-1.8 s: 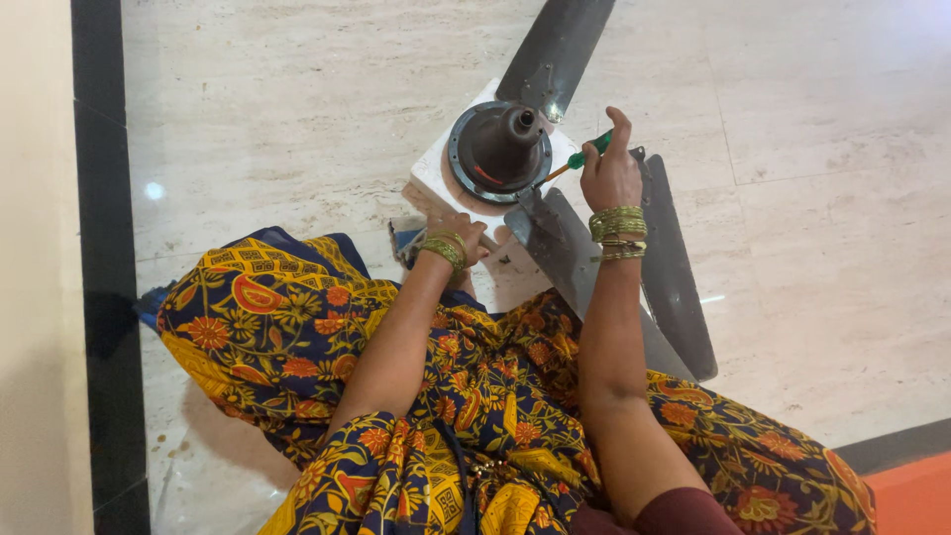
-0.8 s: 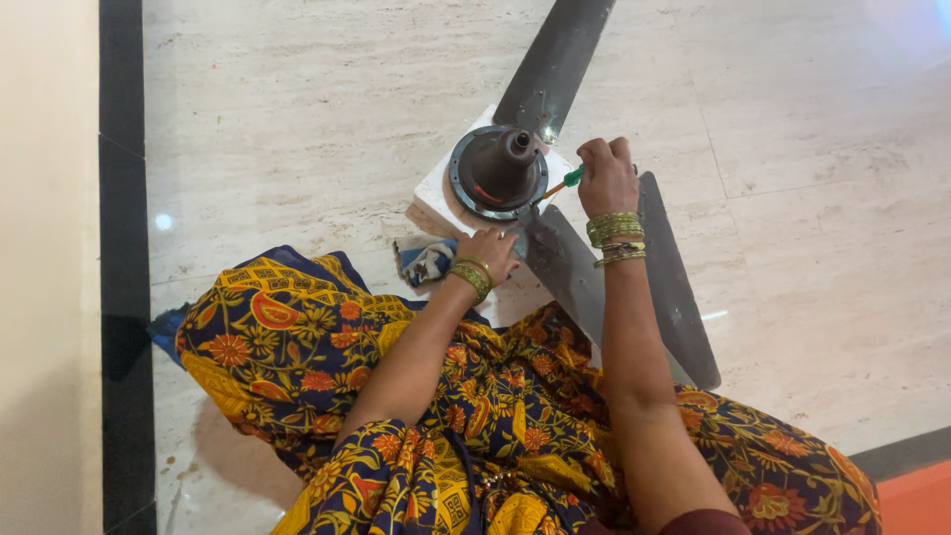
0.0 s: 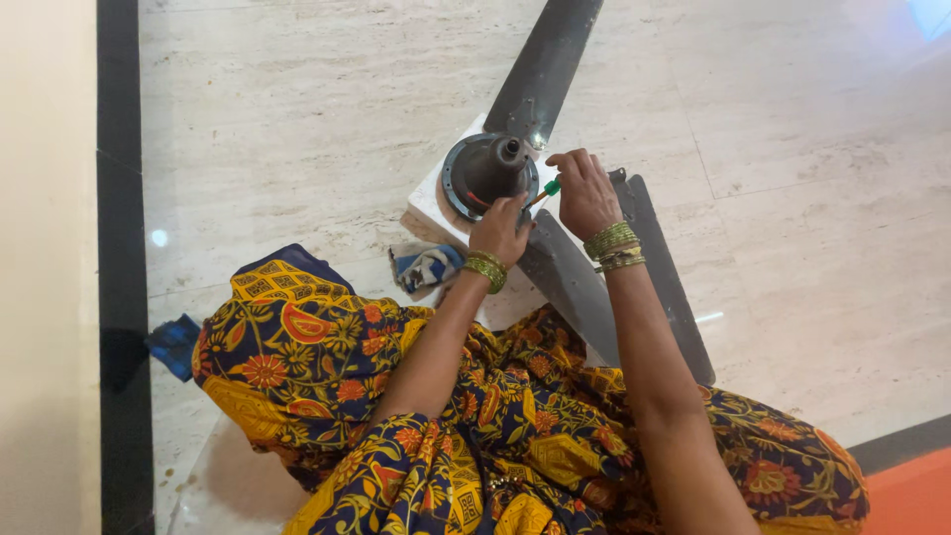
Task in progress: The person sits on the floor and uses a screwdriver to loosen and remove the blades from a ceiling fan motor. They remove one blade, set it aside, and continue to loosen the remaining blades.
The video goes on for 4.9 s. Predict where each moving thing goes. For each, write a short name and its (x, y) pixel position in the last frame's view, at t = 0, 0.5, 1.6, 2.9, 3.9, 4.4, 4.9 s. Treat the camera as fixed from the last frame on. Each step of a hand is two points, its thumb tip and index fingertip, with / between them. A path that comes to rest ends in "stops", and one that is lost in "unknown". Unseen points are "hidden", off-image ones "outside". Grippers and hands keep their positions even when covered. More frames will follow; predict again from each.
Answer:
left hand: (533, 222)/(525, 192) (544, 194)/(541, 177) (556, 184)/(554, 164) (556, 188)/(552, 167) (537, 180)/(536, 161) (490, 190)/(484, 174) (486, 193)/(475, 174)
right hand: (566, 178)/(552, 163) (548, 190)/(536, 170) (559, 172)/(563, 160) (564, 164)/(567, 160) (560, 156)/(558, 145) (553, 154)/(554, 145) (553, 152)/(559, 149)

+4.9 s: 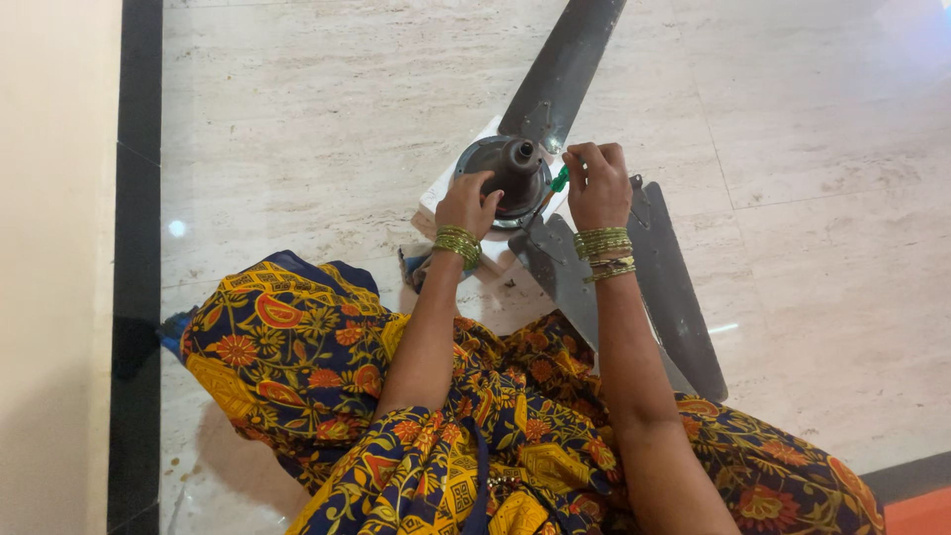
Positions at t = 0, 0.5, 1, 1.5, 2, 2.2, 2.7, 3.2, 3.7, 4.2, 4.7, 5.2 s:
left hand: (500, 193)/(489, 174) (500, 193)/(489, 175) (499, 194)/(488, 176) (498, 194)/(487, 176) (499, 193)/(488, 174) (500, 192)/(488, 172) (499, 192)/(488, 173) (500, 191)/(488, 172) (499, 190)/(487, 171) (499, 192)/(488, 173) (504, 188)/(487, 156) (513, 187)/(481, 146)

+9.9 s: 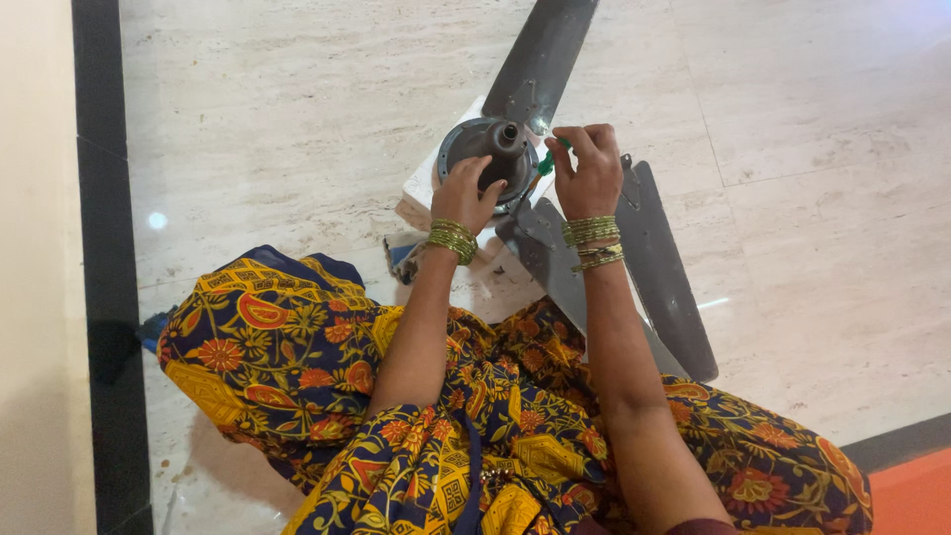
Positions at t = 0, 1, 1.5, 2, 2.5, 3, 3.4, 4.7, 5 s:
left hand: (503, 181)/(486, 157) (501, 183)/(486, 160) (499, 162)/(491, 159) (492, 165)/(486, 159) (491, 165)/(483, 172) (490, 156)/(485, 167) (470, 145)/(488, 171) (491, 173)/(479, 162) (496, 172)/(488, 164)

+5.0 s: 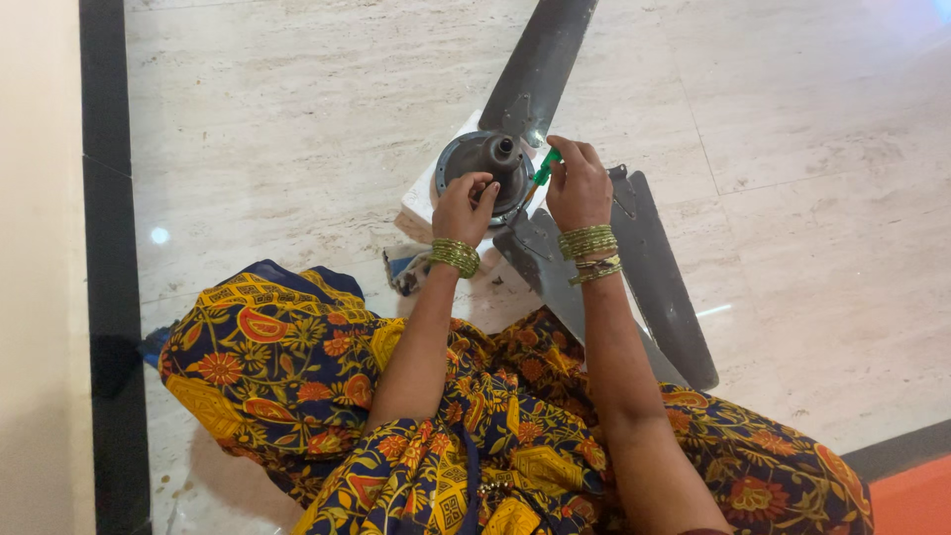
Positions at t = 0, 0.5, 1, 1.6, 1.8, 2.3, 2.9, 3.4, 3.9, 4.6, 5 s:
green-handled screwdriver: (541, 177) (549, 179) (546, 180) (551, 179) (556, 177) (574, 175) (579, 177) (584, 178) (584, 179) (587, 179) (589, 189)
left hand: (497, 186)/(489, 178) (495, 185)/(487, 176) (497, 185)/(489, 177) (497, 185)/(489, 176) (500, 191)/(495, 178) (522, 211)/(526, 197) (517, 210)/(520, 211) (522, 210)/(525, 208) (522, 208)/(523, 206) (521, 211)/(521, 211) (497, 210)/(497, 205)
right hand: (553, 159)/(550, 137) (564, 153)/(561, 140) (561, 157)/(560, 139) (573, 164)/(567, 141) (578, 162)/(575, 138) (594, 156)/(594, 133) (602, 160)/(601, 139) (608, 161)/(604, 140) (608, 163)/(605, 141) (614, 159)/(609, 139) (631, 146)/(618, 136)

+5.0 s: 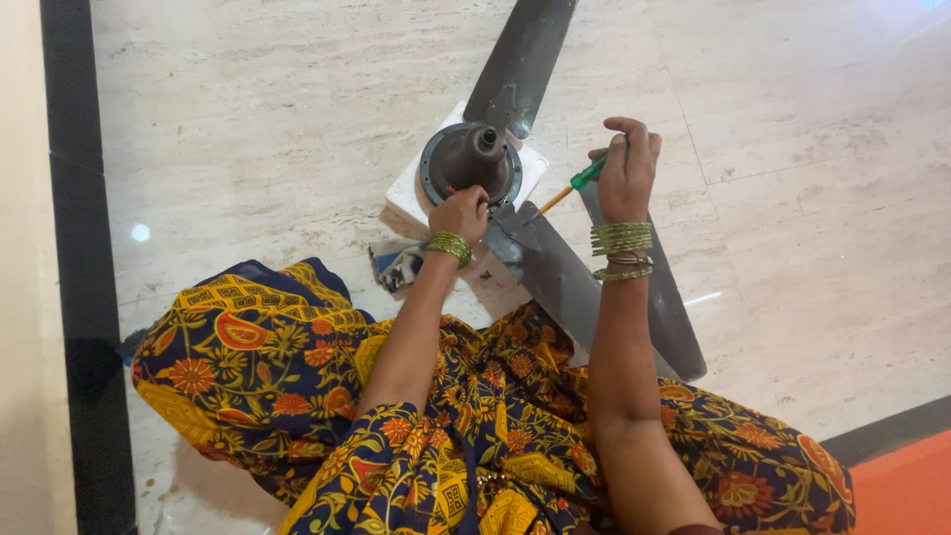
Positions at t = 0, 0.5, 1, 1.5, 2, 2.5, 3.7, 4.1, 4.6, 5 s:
green-handled screwdriver: (576, 183) hidden hidden hidden hidden (548, 235) (513, 188) (511, 189) (516, 187) (518, 185)
left hand: (484, 204)/(484, 200) (463, 228)/(454, 211) (457, 225)/(450, 214) (450, 217)/(442, 206) (451, 220)/(443, 209) (495, 249)/(490, 259) (490, 237)/(484, 206) stops
right hand: (618, 139)/(605, 129) (502, 206)/(516, 200) (508, 208)/(514, 206) (466, 271)/(469, 261) (465, 278)/(466, 265) (543, 194)/(544, 170) (522, 169)/(527, 165) (519, 172)/(523, 169) (515, 182)/(532, 161) (519, 173)/(543, 158)

